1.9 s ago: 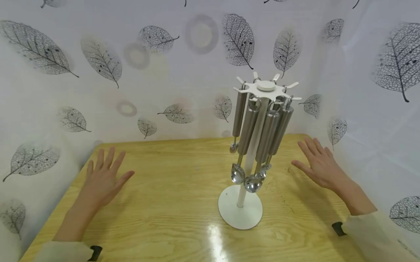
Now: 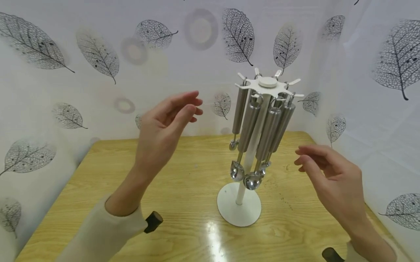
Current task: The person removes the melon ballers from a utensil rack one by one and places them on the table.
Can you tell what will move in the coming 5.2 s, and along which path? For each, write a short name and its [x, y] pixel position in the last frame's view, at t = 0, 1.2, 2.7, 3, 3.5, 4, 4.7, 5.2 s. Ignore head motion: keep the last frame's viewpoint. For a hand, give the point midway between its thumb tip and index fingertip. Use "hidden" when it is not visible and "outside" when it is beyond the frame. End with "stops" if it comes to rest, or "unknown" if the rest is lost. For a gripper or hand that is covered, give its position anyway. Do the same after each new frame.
large steel melon baller: [246, 136] [246, 136] [266, 139] [266, 139] [268, 138] [274, 139] [301, 142] [306, 143]
left hand: [196, 102] [243, 86] [265, 100] [266, 99] [263, 99] [259, 98] [257, 97] [252, 93]
right hand: [301, 155] [283, 163] [264, 149] [260, 147] [259, 147] [263, 146] [291, 148] [298, 148]

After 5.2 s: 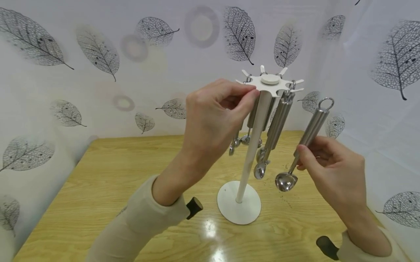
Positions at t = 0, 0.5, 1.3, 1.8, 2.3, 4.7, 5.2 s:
large steel melon baller: [306, 142] [303, 142] [283, 146] [276, 155] [271, 164] hidden hidden
right hand: [300, 147] [298, 145] [280, 149] [273, 153] [268, 157] unknown

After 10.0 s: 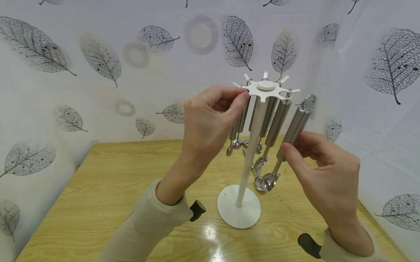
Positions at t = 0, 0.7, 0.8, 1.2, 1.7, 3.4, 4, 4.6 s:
steel melon baller scoop: [289, 142] [308, 143] [309, 143] [308, 145] [299, 145] [281, 152] [272, 161] [269, 165]
right hand: [286, 142] [306, 142] [307, 142] [307, 141] [300, 138] [278, 146] [269, 153] [266, 155]

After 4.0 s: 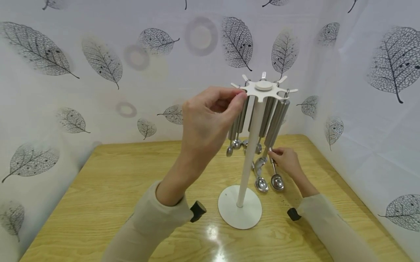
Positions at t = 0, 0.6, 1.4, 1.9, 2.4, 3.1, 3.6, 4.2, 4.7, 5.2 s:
steel melon baller scoop: [272, 161] [269, 165] [267, 168] stops
steel melon baller: [272, 135] [272, 135] [272, 135] [272, 135] [272, 135] [272, 135] [272, 135] [272, 136] [272, 135] [281, 127]
right hand: [270, 153] [267, 156] [266, 161] [266, 162] [271, 149] [282, 135] [283, 134] [269, 139] [270, 138] [277, 132]

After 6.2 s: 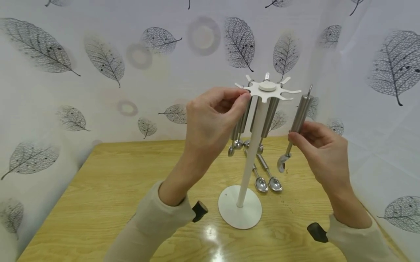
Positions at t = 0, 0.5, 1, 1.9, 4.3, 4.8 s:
steel melon baller: [295, 131] [300, 136] [303, 141] [298, 153] [280, 169] [278, 169]
right hand: [292, 132] [298, 134] [300, 140] [296, 148] [275, 164] [274, 165]

